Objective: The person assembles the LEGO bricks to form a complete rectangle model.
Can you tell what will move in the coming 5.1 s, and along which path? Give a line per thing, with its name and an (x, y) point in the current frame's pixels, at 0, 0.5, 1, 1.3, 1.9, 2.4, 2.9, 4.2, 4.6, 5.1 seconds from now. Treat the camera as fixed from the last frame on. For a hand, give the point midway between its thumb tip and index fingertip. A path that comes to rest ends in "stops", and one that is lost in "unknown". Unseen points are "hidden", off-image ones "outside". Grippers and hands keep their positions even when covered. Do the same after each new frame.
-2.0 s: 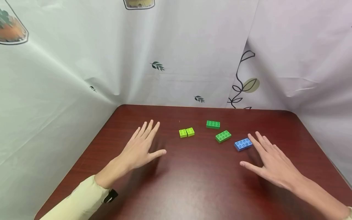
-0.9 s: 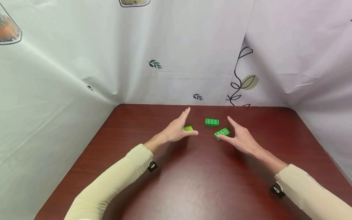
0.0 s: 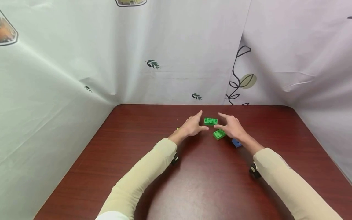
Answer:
dark green 2x4 LEGO brick: (211, 122) (211, 122) (210, 122) (209, 121) (206, 123) (203, 131) (199, 144) (193, 157) stops
left hand: (203, 119) (206, 120) (204, 118) (203, 116) (200, 119) (196, 129) (192, 143) (186, 157) stops
right hand: (216, 120) (215, 120) (213, 120) (211, 119) (209, 122) (206, 131) (202, 144) (196, 158) stops

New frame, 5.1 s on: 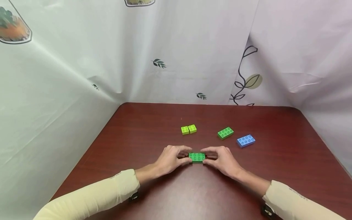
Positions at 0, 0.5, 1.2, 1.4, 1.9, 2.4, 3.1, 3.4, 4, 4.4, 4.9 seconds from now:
lime green 2x2 LEGO brick: (185, 130) (185, 130) (185, 130) (185, 130) (185, 130) (185, 131) (185, 136) (185, 139) (184, 149) (185, 153) (185, 156)
left hand: (190, 157) (182, 140) (179, 132) (180, 132) (182, 130) (182, 130) (182, 135) (182, 139) (181, 148) (181, 154) (182, 156)

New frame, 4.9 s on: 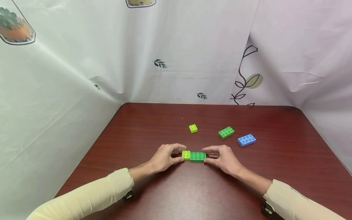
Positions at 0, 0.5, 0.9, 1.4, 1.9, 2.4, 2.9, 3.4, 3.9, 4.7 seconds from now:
blue 2x4 LEGO brick: (247, 140) (247, 140) (247, 140) (247, 140) (247, 140) (247, 140) (244, 141) (242, 141) (238, 140) (214, 141)
right hand: (201, 158) (201, 158) (201, 157) (201, 157) (213, 141) (240, 134) (243, 139) (245, 141) (241, 141) (217, 142)

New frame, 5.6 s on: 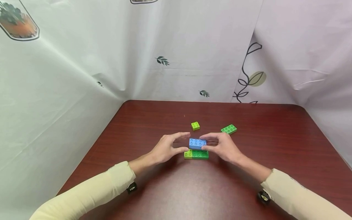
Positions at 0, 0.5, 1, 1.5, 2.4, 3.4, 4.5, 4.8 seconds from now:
blue 2x4 LEGO brick: (197, 144) (194, 147) (193, 149) stops
left hand: (187, 144) (186, 146) (185, 149) (185, 150) (185, 151) stops
right hand: (199, 145) (195, 148) (193, 151) (193, 152) stops

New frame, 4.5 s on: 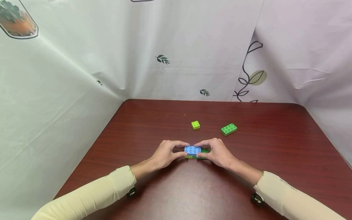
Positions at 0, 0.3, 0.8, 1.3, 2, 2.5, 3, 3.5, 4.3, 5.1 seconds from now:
right hand: (193, 153) (193, 153) (193, 153) (193, 154) (194, 154) (201, 149) (205, 140) (201, 131) (195, 125) (194, 124)

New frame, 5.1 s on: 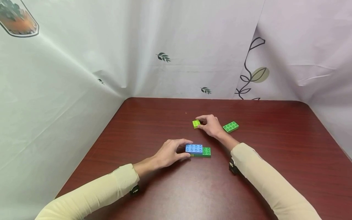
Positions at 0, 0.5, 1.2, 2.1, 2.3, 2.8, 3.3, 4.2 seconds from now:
lime green 2x2 LEGO brick: (196, 124) (196, 126) (202, 134) (216, 146) (216, 149) (215, 151) stops
right hand: (195, 123) (194, 126) (201, 134) (216, 147) (215, 150) stops

